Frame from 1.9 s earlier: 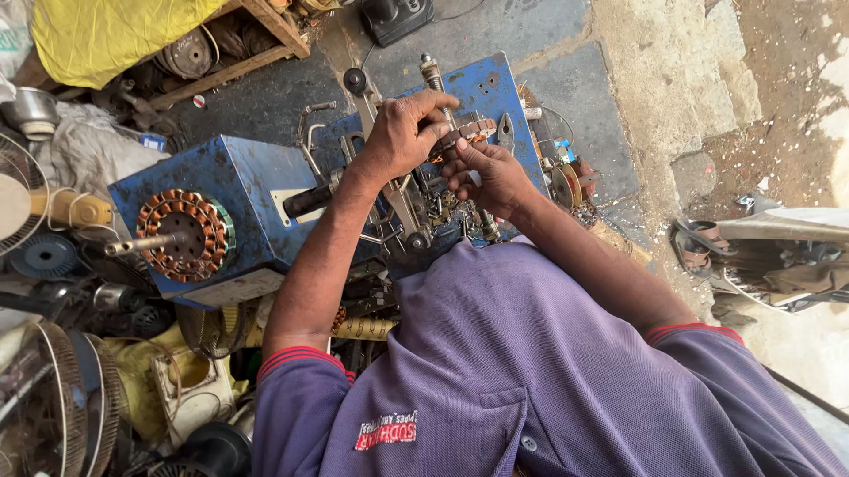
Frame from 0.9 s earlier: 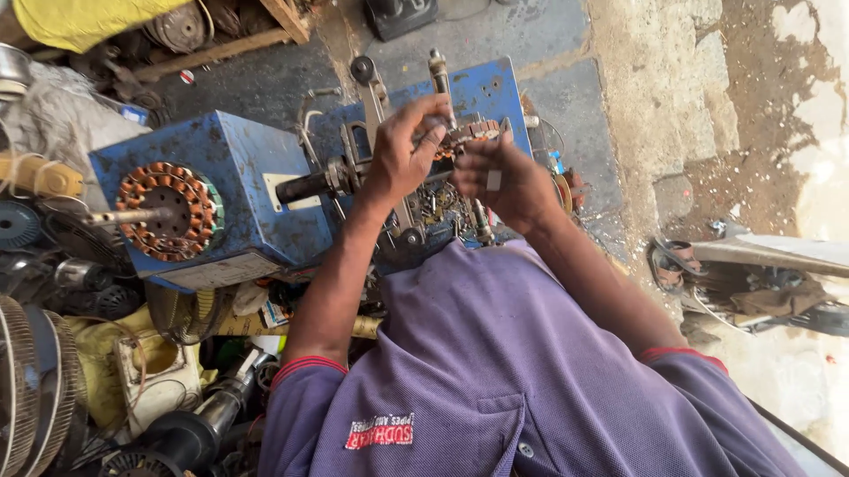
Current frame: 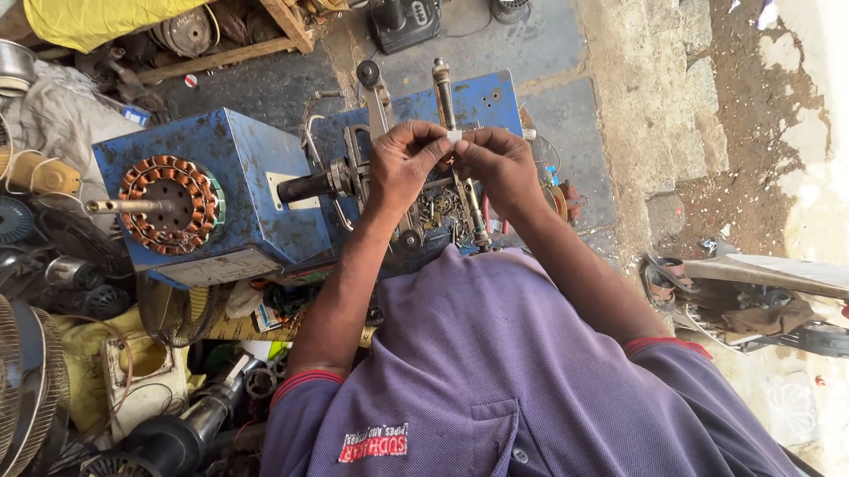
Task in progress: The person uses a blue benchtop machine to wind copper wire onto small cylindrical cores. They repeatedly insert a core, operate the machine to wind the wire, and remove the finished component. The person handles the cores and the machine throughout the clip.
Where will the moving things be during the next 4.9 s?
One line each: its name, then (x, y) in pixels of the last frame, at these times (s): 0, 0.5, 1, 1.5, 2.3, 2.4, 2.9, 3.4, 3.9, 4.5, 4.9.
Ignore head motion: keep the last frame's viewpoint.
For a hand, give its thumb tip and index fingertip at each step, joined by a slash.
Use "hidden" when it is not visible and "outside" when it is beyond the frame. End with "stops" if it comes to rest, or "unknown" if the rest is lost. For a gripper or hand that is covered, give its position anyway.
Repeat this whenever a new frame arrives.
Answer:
copper-wound stator on shaft: hidden hidden (473, 133) (461, 148) (461, 142) stops
left hand: (448, 138)/(446, 132) (449, 151)/(446, 144) (451, 160)/(446, 152) (447, 134)/(451, 124) (461, 128)/(468, 123) (460, 127)/(468, 126) (469, 129)/(478, 124) (467, 125)/(470, 123) (465, 123)/(475, 115) (457, 123)/(468, 99) (454, 143)/(470, 97)
right hand: (463, 145)/(460, 144) (458, 149)/(458, 144) (458, 163)/(462, 154) (461, 165)/(490, 104) (460, 165)/(494, 106) (461, 163)/(492, 105) (465, 162)/(498, 103) (473, 150)/(499, 103) (467, 148)/(493, 107) (461, 151)/(492, 106) (463, 166)/(470, 144)

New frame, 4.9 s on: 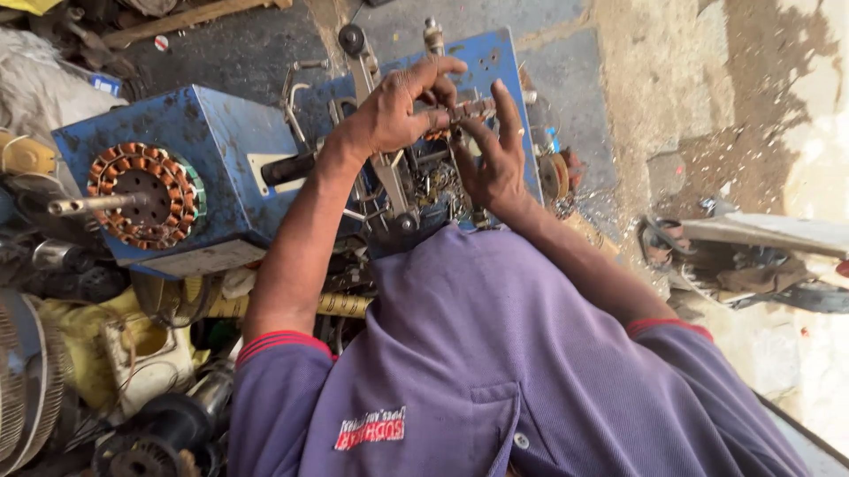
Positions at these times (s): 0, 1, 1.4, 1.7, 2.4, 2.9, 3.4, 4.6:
copper-wound stator on shaft: (459, 115) (452, 107) (446, 110) (447, 112) (439, 114) (449, 115) stops
left hand: (447, 121)/(463, 69) (443, 107)/(440, 61) (438, 103)/(433, 68) (427, 97)/(423, 73) (422, 115)/(418, 103) (446, 138)/(441, 126) (431, 109)/(431, 102) (441, 123)/(443, 109)
right hand: (457, 145)/(464, 121) (487, 183)/(484, 178) (485, 197)/(488, 188) (487, 194)/(493, 187) (486, 163)/(492, 156) (456, 131)/(447, 129) (444, 119)/(443, 110) (450, 130)/(452, 125)

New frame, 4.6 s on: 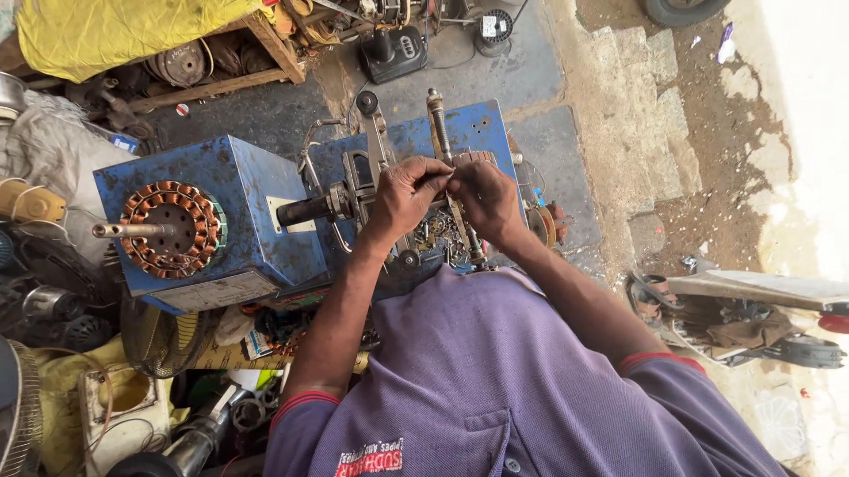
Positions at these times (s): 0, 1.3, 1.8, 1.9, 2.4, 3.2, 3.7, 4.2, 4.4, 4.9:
copper-wound stator on shaft: (467, 160) (467, 160) (467, 160) (467, 160) (466, 172) stops
small white insulation paper piece: (451, 170) (457, 200) (453, 197) (448, 201) (428, 178) hidden hidden hidden hidden hidden
left hand: (451, 177)/(452, 165) (384, 231)/(369, 202) (448, 212)/(450, 188) (447, 206)/(448, 190) (428, 180)/(430, 172) (460, 175)/(471, 168) (458, 174)/(468, 157) (453, 184)/(464, 145) (450, 187)/(450, 140) (446, 182)/(438, 148)
right hand: (458, 184)/(459, 179) (466, 210)/(467, 202) (460, 208)/(462, 202) (457, 210)/(458, 201) (460, 205)/(469, 185) (462, 211)/(491, 157) (463, 198)/(490, 153) (460, 192)/(481, 154) (494, 194)/(500, 177) (487, 259)/(486, 250)

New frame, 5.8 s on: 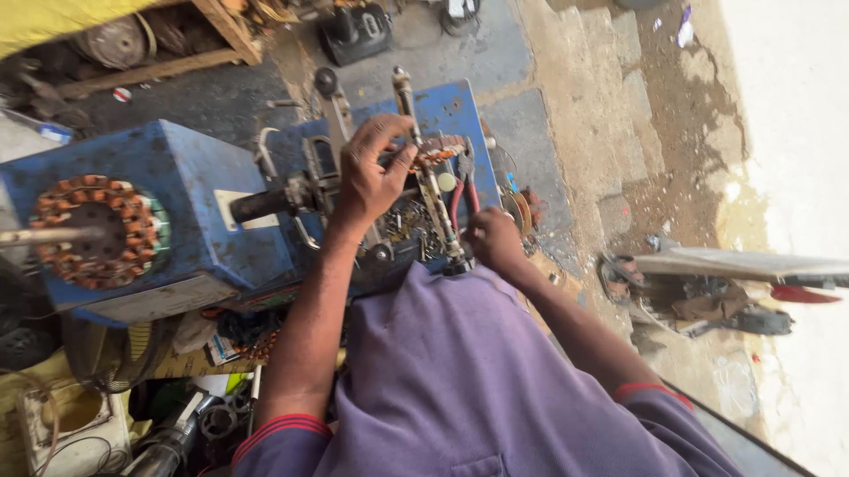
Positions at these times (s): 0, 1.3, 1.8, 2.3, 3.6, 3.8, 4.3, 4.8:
small white insulation paper piece: hidden (419, 177) (426, 148) hidden hidden hidden hidden hidden
left hand: (411, 148)/(409, 125) (416, 195)/(415, 171) (421, 139)/(426, 136) (428, 140)/(440, 138) (436, 142)/(446, 121) (437, 138)/(445, 118) (435, 139)/(436, 122) (428, 148)/(438, 123)
right hand: (467, 234)/(468, 229) (423, 191)/(427, 182) (434, 176)/(450, 123) (438, 180)/(460, 128) (441, 160)/(458, 121) (438, 159)/(458, 121) (441, 159)/(459, 118) (432, 166)/(450, 124)

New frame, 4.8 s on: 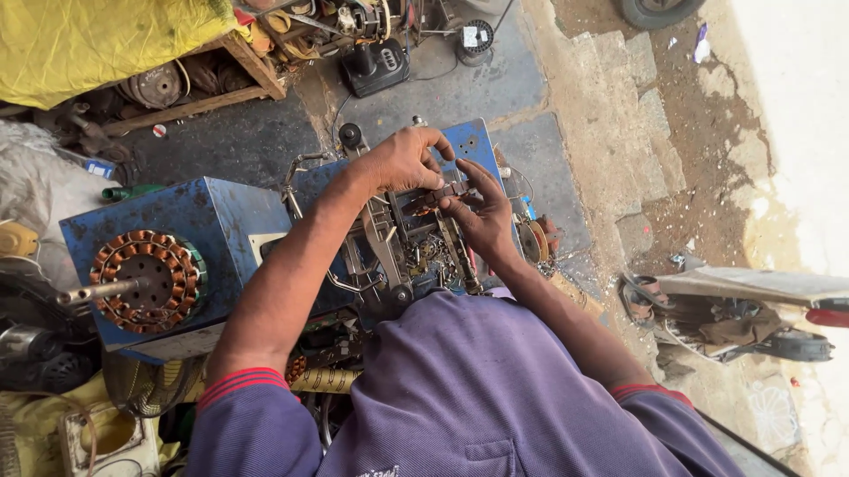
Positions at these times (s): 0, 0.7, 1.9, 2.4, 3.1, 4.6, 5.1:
copper-wound stator on shaft: (436, 197) (444, 185) (446, 184) (451, 182) (451, 182) (444, 188) (451, 184)
left hand: (437, 184)/(447, 158) (438, 189)/(440, 159) (419, 175)/(413, 165) (443, 220)/(443, 213) (443, 232)/(443, 214) (451, 171)/(462, 158) (452, 189)/(468, 150)
right hand: (441, 201)/(459, 160) (447, 197)/(459, 157) (470, 242)/(473, 234) (456, 219)/(457, 210) (450, 226)/(455, 218) (450, 199)/(484, 149) (452, 191)/(477, 148)

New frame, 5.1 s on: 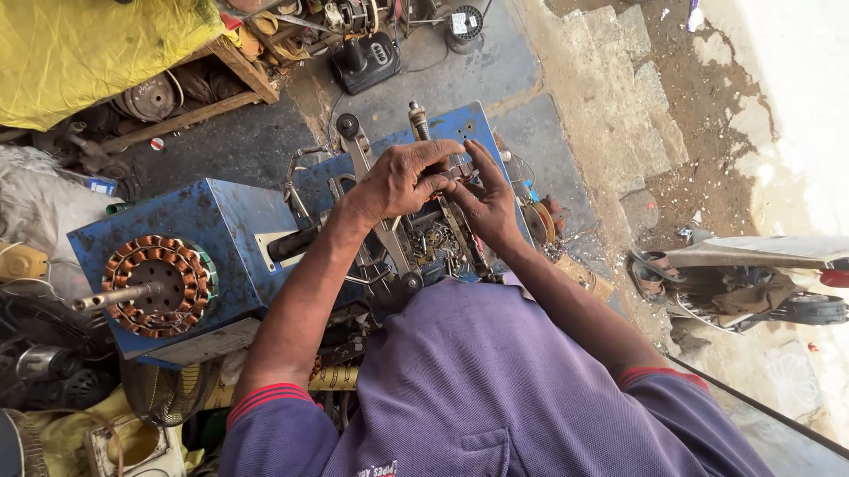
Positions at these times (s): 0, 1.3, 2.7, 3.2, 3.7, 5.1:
small white insulation paper piece: hidden hidden (439, 194) (446, 153) hidden hidden
left hand: (449, 183)/(460, 144) (417, 173)/(411, 152) (435, 199)/(435, 185) (443, 148)/(444, 140) (455, 155)/(462, 151) (444, 168)/(448, 133)
right hand: (448, 185)/(470, 141) (482, 278)/(478, 263) (442, 206)/(448, 187) (443, 203)/(476, 135) (444, 203)/(482, 137) (453, 174)/(467, 134)

